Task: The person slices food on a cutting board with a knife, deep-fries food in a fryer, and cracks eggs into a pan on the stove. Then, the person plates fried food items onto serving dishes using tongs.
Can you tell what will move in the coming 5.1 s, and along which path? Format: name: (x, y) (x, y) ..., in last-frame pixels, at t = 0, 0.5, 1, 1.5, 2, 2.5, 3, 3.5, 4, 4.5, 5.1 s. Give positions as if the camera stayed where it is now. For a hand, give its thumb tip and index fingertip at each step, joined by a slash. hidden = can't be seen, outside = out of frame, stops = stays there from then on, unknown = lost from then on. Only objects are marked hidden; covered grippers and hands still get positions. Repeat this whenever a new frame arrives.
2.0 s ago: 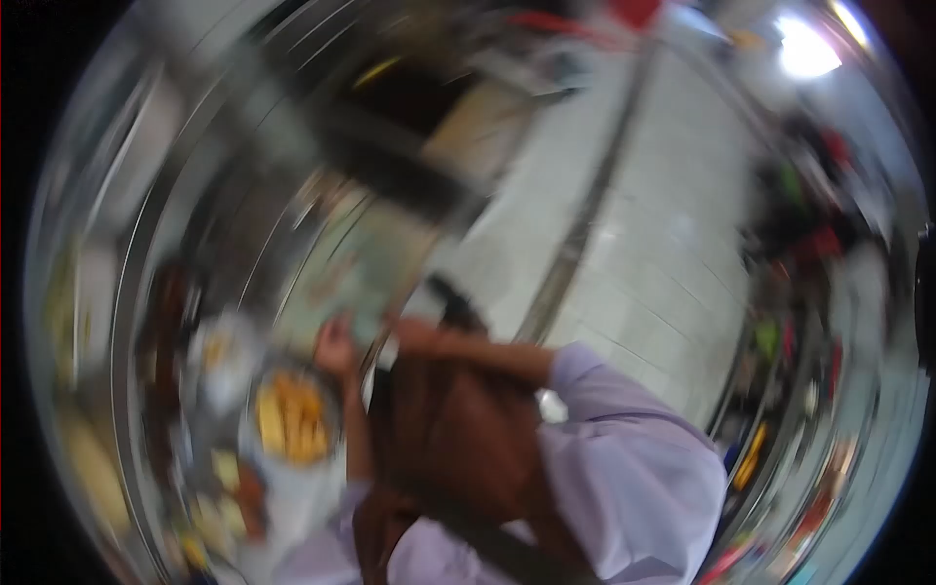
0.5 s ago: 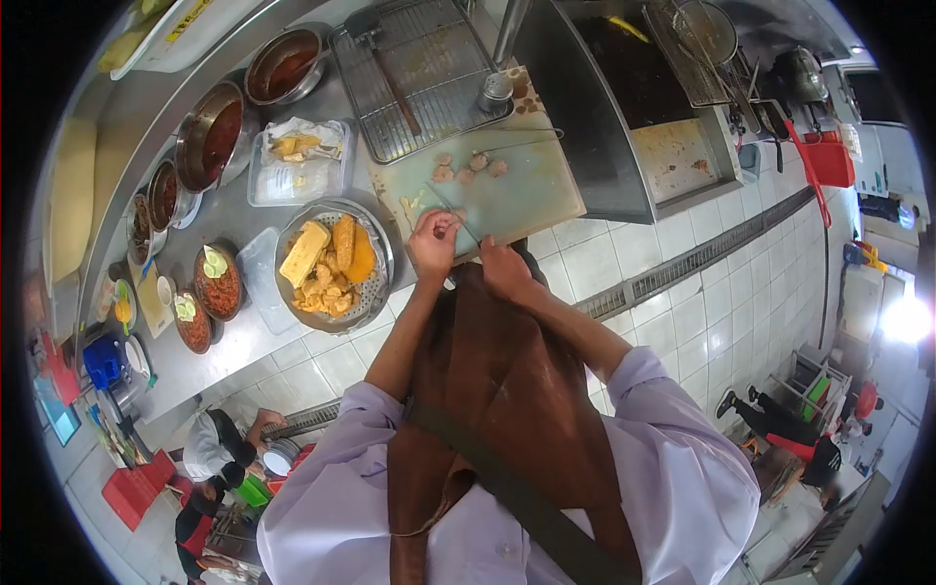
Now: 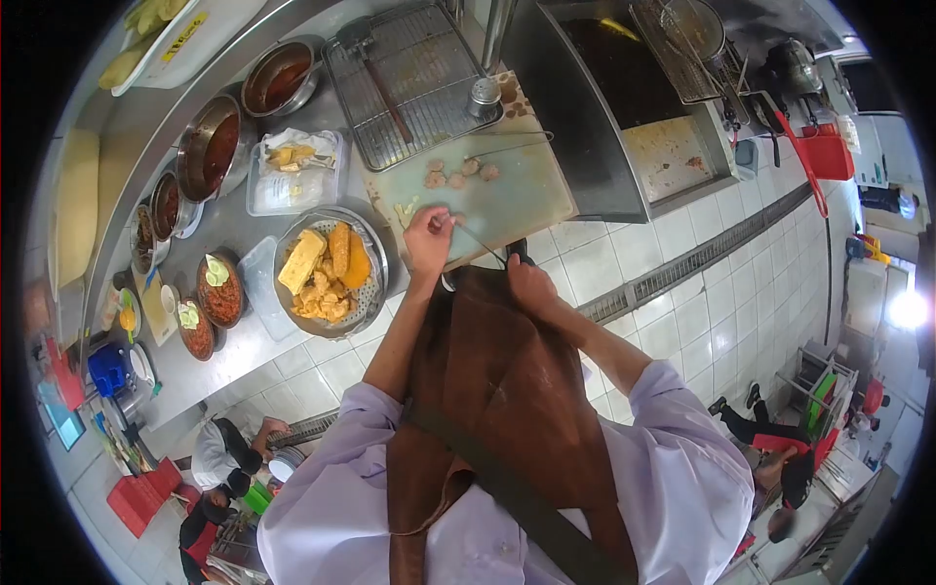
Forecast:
black-handled kitchen knife: (484, 246) (498, 239) (488, 188) (422, 185) (491, 179) (449, 231) (444, 198) (456, 209) (449, 203) (491, 224) (506, 173)
left hand: (449, 220)/(443, 210) (442, 218)/(441, 197) (462, 226)/(454, 211) (435, 230)/(432, 220) (433, 178)/(429, 162) (406, 185)/(394, 180) (425, 197)/(419, 188) (424, 194)/(421, 184) (428, 194)/(423, 184) (438, 206)/(440, 194) (437, 195)/(440, 186)
right hand: (512, 273)/(516, 263) (533, 277)/(536, 270) (492, 221)/(501, 204) (447, 208)/(446, 190) (487, 217)/(491, 210) (466, 257)/(472, 241) (464, 237)/(471, 222) (482, 243)/(485, 233) (473, 235)/(477, 227) (505, 264)/(513, 250) (500, 205)/(509, 203)

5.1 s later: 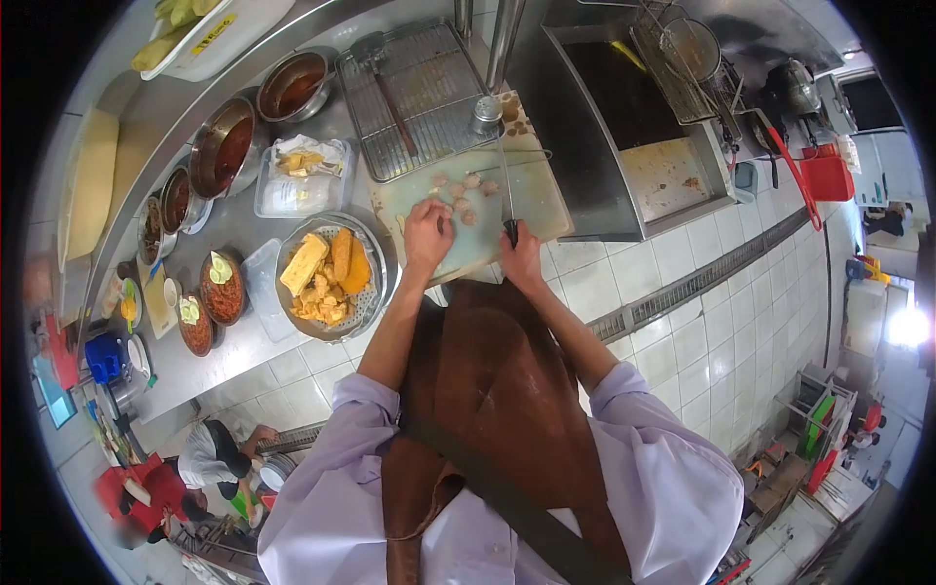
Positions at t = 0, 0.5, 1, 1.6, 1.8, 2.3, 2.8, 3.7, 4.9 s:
black-handled kitchen knife: (509, 205) (464, 226) (460, 228) (486, 251) (466, 243) (459, 240) (480, 262) (462, 234) (492, 238)
left hand: (442, 223)/(445, 215) (447, 237)/(439, 211) (445, 233)/(441, 213) (446, 232)/(440, 213) (444, 233)/(438, 216) (441, 231)/(436, 217) (442, 224)/(436, 211) (452, 229)/(445, 208) (467, 217)/(461, 202)
right hand: (501, 235)/(511, 234) (483, 267)/(491, 254) (482, 264)/(486, 254) (502, 292)/(514, 283) (483, 279)/(493, 267) (476, 269)/(483, 263) (504, 302)/(515, 294) (478, 276)/(488, 259) (510, 270)/(517, 260)

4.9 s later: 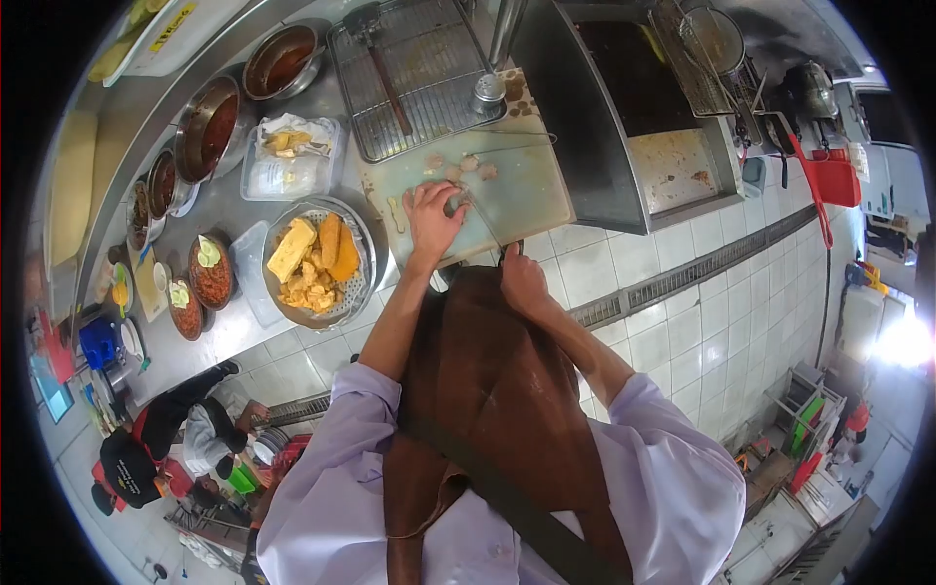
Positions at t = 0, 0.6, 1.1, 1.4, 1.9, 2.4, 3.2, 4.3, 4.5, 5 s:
left hand: (465, 209)/(458, 193) (464, 206)/(458, 192) (462, 208)/(454, 191) (460, 209)/(453, 191) (461, 209)/(453, 192) (466, 212)/(460, 190) (465, 209)/(478, 200) (469, 204)/(469, 193) (465, 200)/(465, 193) (435, 202)/(441, 177)
right hand: (508, 266)/(516, 254) (518, 277)/(524, 270) (518, 284)/(530, 277) (504, 268)/(512, 258) (492, 264)/(507, 250) (497, 274)/(512, 265) (522, 273)/(527, 267) (523, 267)/(528, 258) (528, 271)/(533, 265) (519, 256)/(526, 241)

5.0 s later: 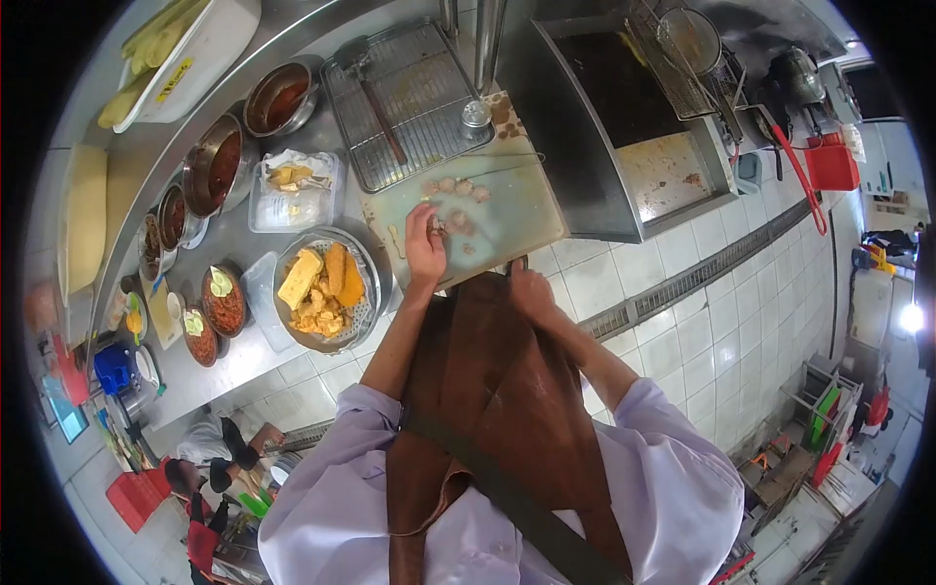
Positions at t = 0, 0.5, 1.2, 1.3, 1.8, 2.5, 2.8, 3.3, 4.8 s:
black-handled kitchen knife: (494, 249) (523, 226) (489, 167) (486, 171) (506, 231) (504, 243) (521, 250) (496, 228) (484, 239)
left hand: (432, 232)/(436, 208) (470, 200)/(463, 181) (487, 212)/(485, 193) (487, 214)/(484, 195) (484, 218)/(477, 196) (483, 216)/(477, 198) (484, 219)/(476, 197) (478, 218)/(470, 198) (462, 216)/(464, 202)
right hand: (516, 278)/(522, 263) (536, 266)/(544, 255) (498, 203)/(505, 200) (496, 209)/(503, 202) (522, 262)/(530, 248) (519, 281)/(528, 275) (534, 295)/(543, 291) (510, 261)/(516, 250) (496, 274)/(507, 266)

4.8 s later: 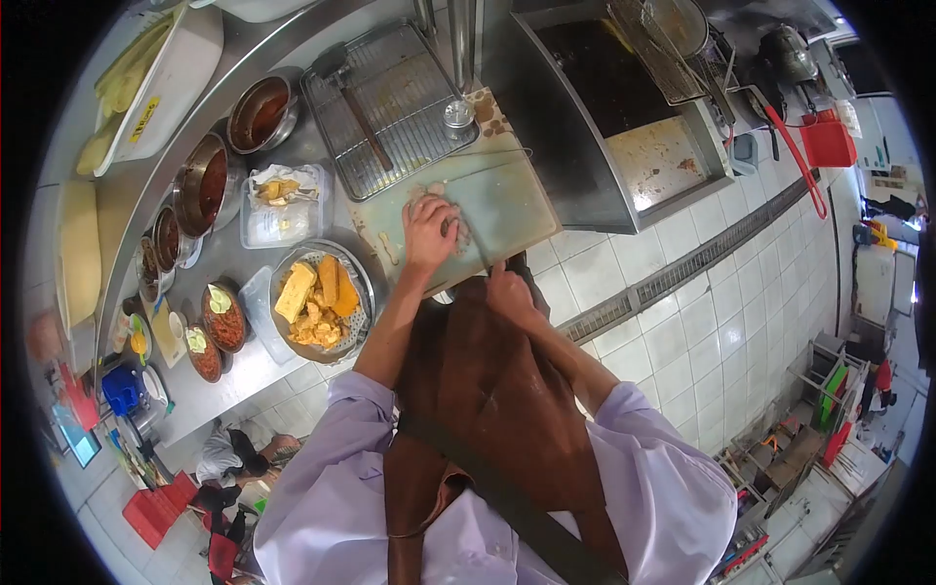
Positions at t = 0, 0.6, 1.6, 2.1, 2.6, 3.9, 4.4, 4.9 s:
black-handled kitchen knife: (477, 244) (487, 214) (474, 185) (481, 148) (527, 164) (511, 198) (516, 217) (532, 236)
bunch of meatball pieces: (445, 221) (438, 222) (439, 222) (439, 217) (451, 210) (461, 208) stops
thin metal skewer: (491, 167) (491, 167) (491, 167) (488, 159) (447, 169) stops
left hand: (452, 223)/(453, 210) (424, 198)/(424, 184) (481, 219)/(478, 205) (481, 211)/(475, 189) (499, 212)/(498, 184) (499, 199)/(491, 178) stops
right hand: (491, 279)/(501, 270) (499, 250)/(508, 235) (492, 187)/(486, 169) (510, 157)/(507, 143) (544, 188)/(551, 184) (547, 237)/(545, 222) (539, 249)/(544, 242) (554, 281)/(563, 270)

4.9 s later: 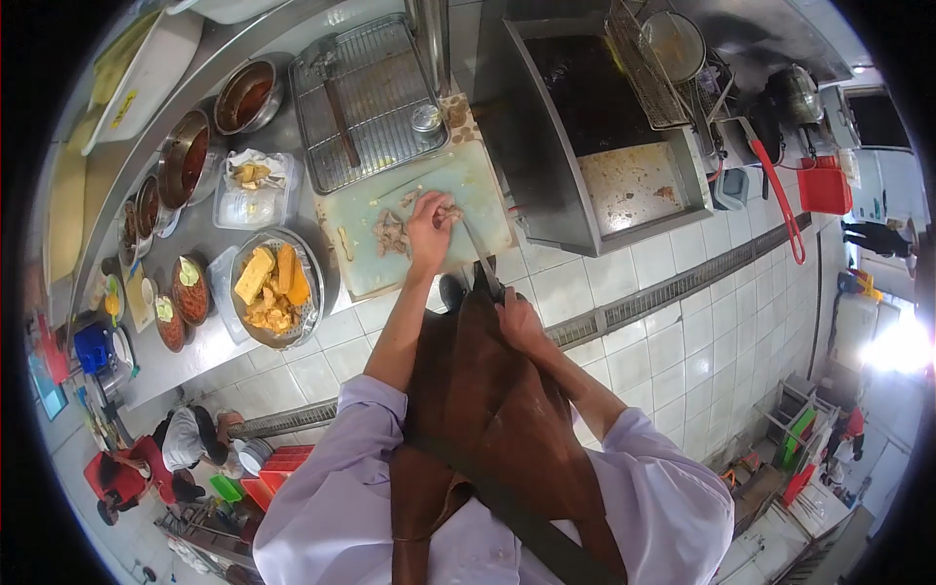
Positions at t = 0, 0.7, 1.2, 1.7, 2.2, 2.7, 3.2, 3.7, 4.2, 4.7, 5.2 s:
black-handled kitchen knife: (481, 257) (468, 231) (471, 239) (493, 252) (387, 167) (386, 159) stops
bunch of meatball pieces: (409, 227) (407, 226) (408, 228) (404, 226) (390, 233) (396, 206) (374, 218) (410, 182) (591, 91) (671, 28) (668, 42)
left hand: (450, 217)/(447, 197) (442, 218)/(439, 202) (444, 217)/(441, 204) (439, 223)/(435, 208) (398, 246)/(363, 228) (401, 221)/(379, 199) (378, 229)/(357, 202) (384, 229)/(363, 207) (406, 211)/(405, 203) (404, 204)/(406, 201) (434, 174)/(432, 169)
right hand: (497, 305)/(508, 295) (485, 272)/(490, 255) (485, 276)/(491, 264) (499, 290)/(512, 278) (414, 187)/(409, 167) (393, 243)/(389, 198) (383, 223)/(374, 209) (402, 162)/(402, 158) (608, 64)/(599, 66) (673, 19)/(673, 23) (686, 35)/(683, 31)

